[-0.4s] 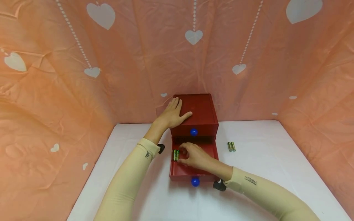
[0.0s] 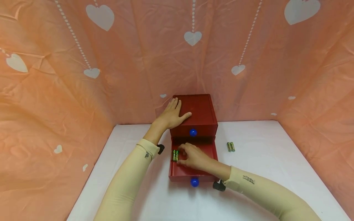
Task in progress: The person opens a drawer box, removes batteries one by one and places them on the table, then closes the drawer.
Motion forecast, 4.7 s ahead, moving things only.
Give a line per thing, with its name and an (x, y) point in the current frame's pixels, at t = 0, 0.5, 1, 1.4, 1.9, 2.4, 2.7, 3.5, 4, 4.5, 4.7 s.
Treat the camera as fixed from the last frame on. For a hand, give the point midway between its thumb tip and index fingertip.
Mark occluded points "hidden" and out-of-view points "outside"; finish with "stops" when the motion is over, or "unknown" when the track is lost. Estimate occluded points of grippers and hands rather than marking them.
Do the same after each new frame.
green AA battery: (177, 156) (177, 157) (178, 157) (179, 157) (183, 156) (188, 154) (192, 154) (203, 153) (214, 151) (224, 151) (226, 152)
right hand: (175, 157) (175, 158) (175, 159) (177, 158) (181, 157) (186, 157) (190, 157) (201, 156) (213, 155) (222, 154) (224, 154)

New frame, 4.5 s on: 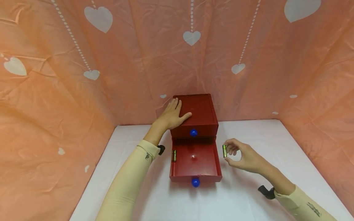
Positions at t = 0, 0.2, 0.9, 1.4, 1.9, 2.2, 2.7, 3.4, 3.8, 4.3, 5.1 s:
green AA battery: (225, 151) (227, 152) (230, 155) (233, 158) stops
right hand: (222, 154) (225, 154) (229, 158) (231, 160) (232, 161) (232, 162) (232, 162) (233, 162) (233, 163) (230, 159) (222, 158)

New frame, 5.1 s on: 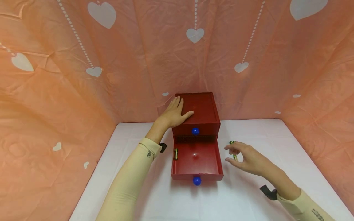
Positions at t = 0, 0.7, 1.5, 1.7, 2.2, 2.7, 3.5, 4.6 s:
right hand: (224, 157) (211, 154) (192, 155) (189, 155) (184, 155) (180, 156) (176, 155) (173, 154)

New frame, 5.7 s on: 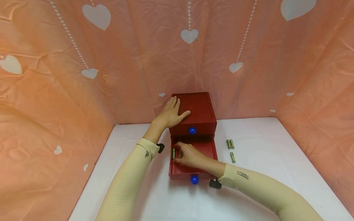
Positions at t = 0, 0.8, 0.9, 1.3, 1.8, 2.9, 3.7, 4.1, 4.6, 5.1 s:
green AA battery: (174, 154) (174, 157) (174, 157) (174, 157) (175, 155) (188, 152) (201, 150) (209, 146) (220, 145) (228, 148)
right hand: (171, 155) (171, 159) (171, 158) (172, 159) (172, 157) (185, 155) (199, 153) (207, 150) (218, 148) (226, 152)

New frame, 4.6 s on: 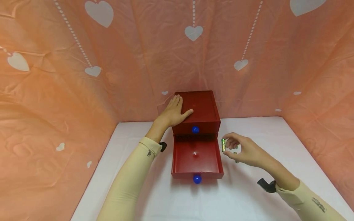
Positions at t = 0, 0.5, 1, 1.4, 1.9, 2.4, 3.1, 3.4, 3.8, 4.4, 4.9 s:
green AA battery: (223, 145) (232, 148) (239, 152) (241, 155) stops
right hand: (221, 148) (230, 152) (237, 154) (238, 157) (238, 159) (237, 158) (236, 158) (236, 157) (235, 152) (228, 153) (222, 157)

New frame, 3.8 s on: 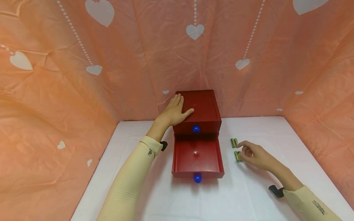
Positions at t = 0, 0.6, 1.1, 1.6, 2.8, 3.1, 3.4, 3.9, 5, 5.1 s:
right hand: (236, 152) (229, 153) (223, 156) (217, 165) (202, 193) (200, 193) (199, 193) (199, 190) (198, 182) (198, 181)

